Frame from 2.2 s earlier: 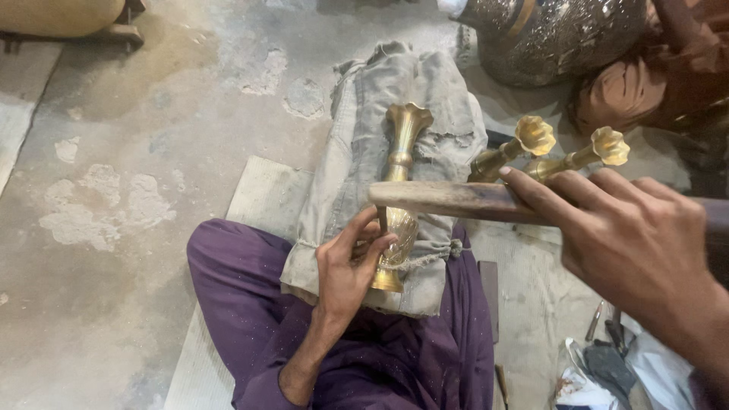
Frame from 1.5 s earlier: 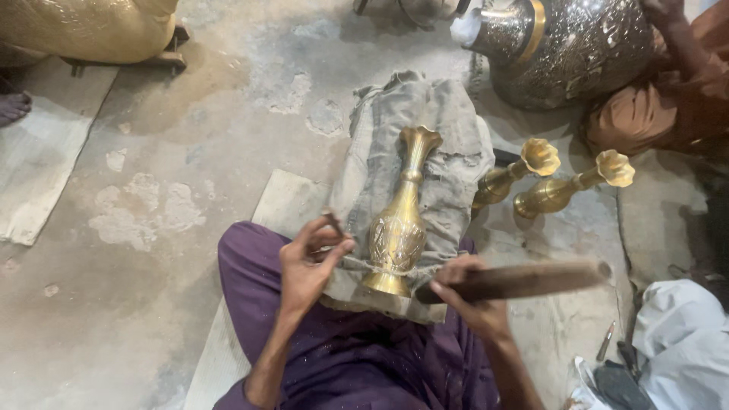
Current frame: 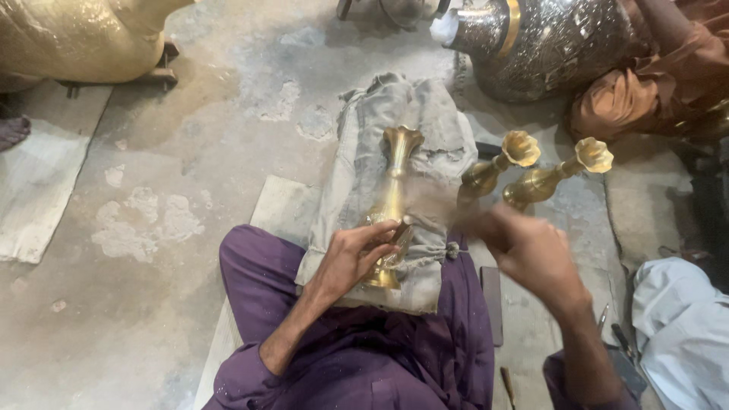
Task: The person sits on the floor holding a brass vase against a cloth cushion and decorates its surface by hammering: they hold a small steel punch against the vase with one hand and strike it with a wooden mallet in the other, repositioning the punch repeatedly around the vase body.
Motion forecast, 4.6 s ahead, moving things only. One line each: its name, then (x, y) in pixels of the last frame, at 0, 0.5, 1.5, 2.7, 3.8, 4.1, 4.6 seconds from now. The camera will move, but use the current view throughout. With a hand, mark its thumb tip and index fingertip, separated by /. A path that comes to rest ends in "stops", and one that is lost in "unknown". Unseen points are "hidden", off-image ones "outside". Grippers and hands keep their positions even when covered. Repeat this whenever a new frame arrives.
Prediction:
wooden mallet stick: (478, 219) (423, 318) (374, 303) (375, 304) (501, 285) (510, 271) (491, 260)
small steel punch: (400, 231) (262, 257) (277, 239) (291, 231) (405, 216) (419, 232) (422, 235)
left hand: (391, 249)/(395, 223) (284, 258)/(263, 243) (295, 251)/(283, 237) (305, 246)/(295, 226) (395, 234)/(411, 205) (403, 246)/(426, 221) (404, 246)/(430, 225)
right hand: (480, 233)/(487, 217) (457, 336)/(437, 302) (410, 306)/(400, 278) (407, 313)/(394, 280) (446, 291)/(457, 291) (430, 287)/(440, 284) (458, 295)/(475, 291)

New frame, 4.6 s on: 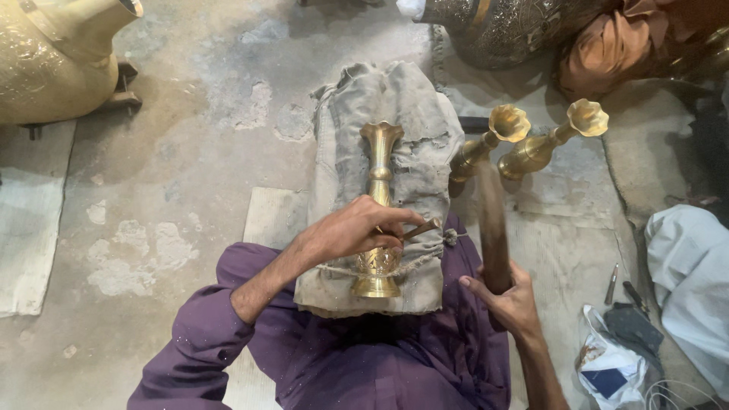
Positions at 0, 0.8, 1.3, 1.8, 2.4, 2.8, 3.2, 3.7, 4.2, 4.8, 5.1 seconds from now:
wooden mallet stick: (493, 241) (486, 253) (528, 240) (535, 252) (529, 269) (503, 251) (540, 256) (550, 246) (542, 247) (491, 254) (497, 248)
right hand: (465, 282)/(481, 274) (500, 280)/(508, 259) (504, 271)/(522, 252) (506, 272)/(522, 253) (506, 279)/(514, 253) (520, 273)/(528, 249) (512, 272)/(524, 253) (512, 266)/(526, 250) (513, 264)/(527, 248) (521, 275)/(519, 251) (531, 268)/(530, 246)

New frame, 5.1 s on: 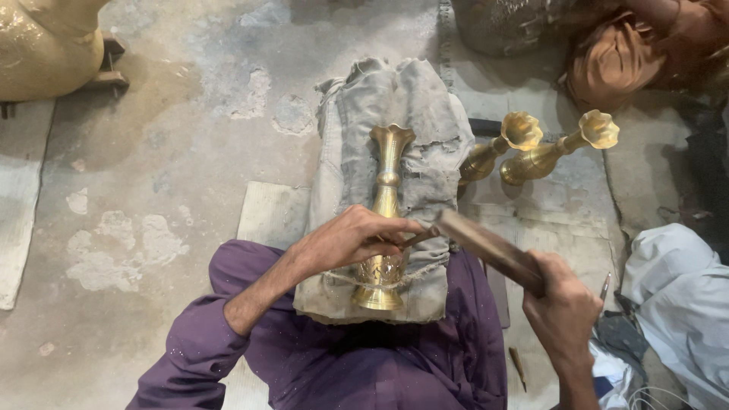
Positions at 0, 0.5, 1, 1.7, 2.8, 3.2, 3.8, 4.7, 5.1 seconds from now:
wooden mallet stick: (499, 255) (500, 252) (500, 252) (497, 253) (531, 238) (520, 247) (512, 247) (501, 253) (534, 250)
right hand: (532, 276)/(533, 255) (532, 276)/(532, 253) (536, 277)/(534, 253) (530, 276)/(528, 249) (527, 270)/(540, 246) (528, 270)/(541, 242) (540, 267)/(544, 239) (537, 280)/(530, 244) (534, 267)/(550, 237)

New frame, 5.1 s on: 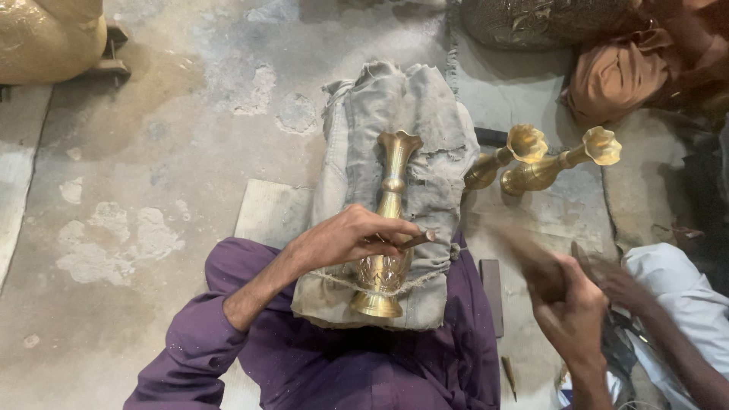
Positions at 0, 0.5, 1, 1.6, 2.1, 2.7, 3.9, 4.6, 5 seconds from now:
wooden mallet stick: (533, 262) (523, 257) (520, 256) (525, 262) (527, 263) (503, 257) (547, 244) (531, 253) (525, 257)
right hand: (532, 279)/(550, 251) (533, 276)/(546, 248) (533, 276)/(545, 247) (528, 284)/(537, 251) (527, 284)/(536, 251) (546, 282)/(540, 252) (528, 277)/(536, 249) (537, 271)/(550, 240) (533, 282)/(533, 249)

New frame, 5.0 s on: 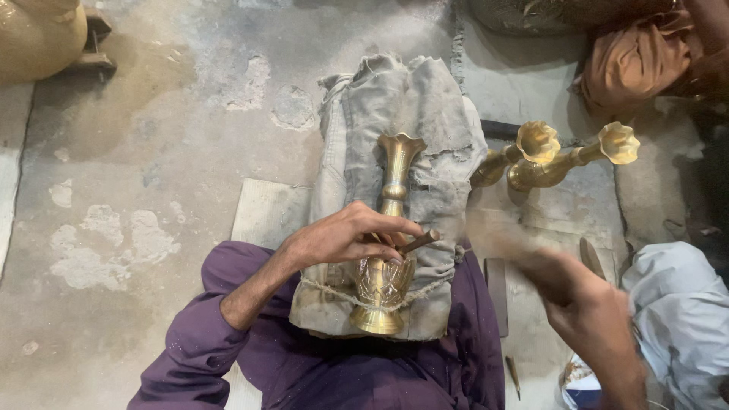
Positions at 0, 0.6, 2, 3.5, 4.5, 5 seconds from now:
wooden mallet stick: (533, 262) (518, 255) (550, 240) (508, 251) (554, 231) (530, 233)
right hand: (541, 288)/(542, 254) (558, 280)/(553, 249) (541, 266)/(556, 238) (544, 270)/(540, 243) (545, 261)/(568, 205) (543, 264)/(553, 216)

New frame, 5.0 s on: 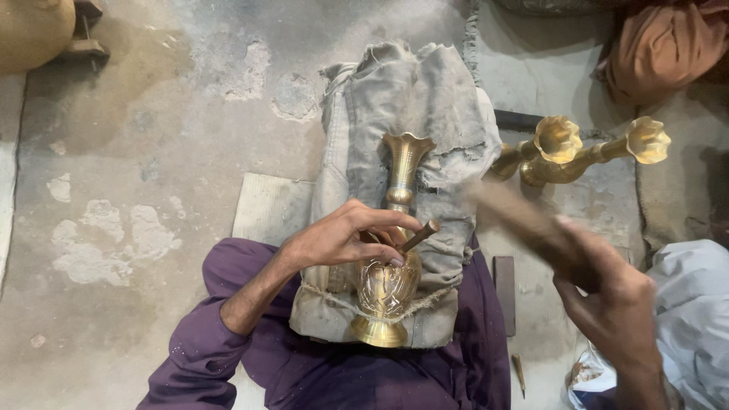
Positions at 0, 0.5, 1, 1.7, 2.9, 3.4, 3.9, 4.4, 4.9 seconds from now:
wooden mallet stick: (544, 237) (523, 243) (521, 240) (512, 240) (460, 289) (396, 278) (388, 278) (522, 291) (490, 240)
small steel punch: (418, 237) (417, 234) (415, 231) (412, 229) hidden hidden (254, 277) (333, 186) (410, 188)
left hand: (398, 259)/(423, 226) (398, 256)/(423, 223) (399, 255)/(419, 221) (396, 252)/(415, 215) outside outside (276, 266)/(269, 270) (343, 199)/(331, 166) (411, 220)/(411, 166)
right hand: (557, 269)/(570, 221) (549, 273)/(545, 220) (544, 271)/(543, 224) (543, 273)/(536, 226) (434, 321)/(447, 308) (401, 306)/(415, 282) (402, 299)/(409, 275) (443, 290)/(464, 281) (476, 284)/(491, 252)

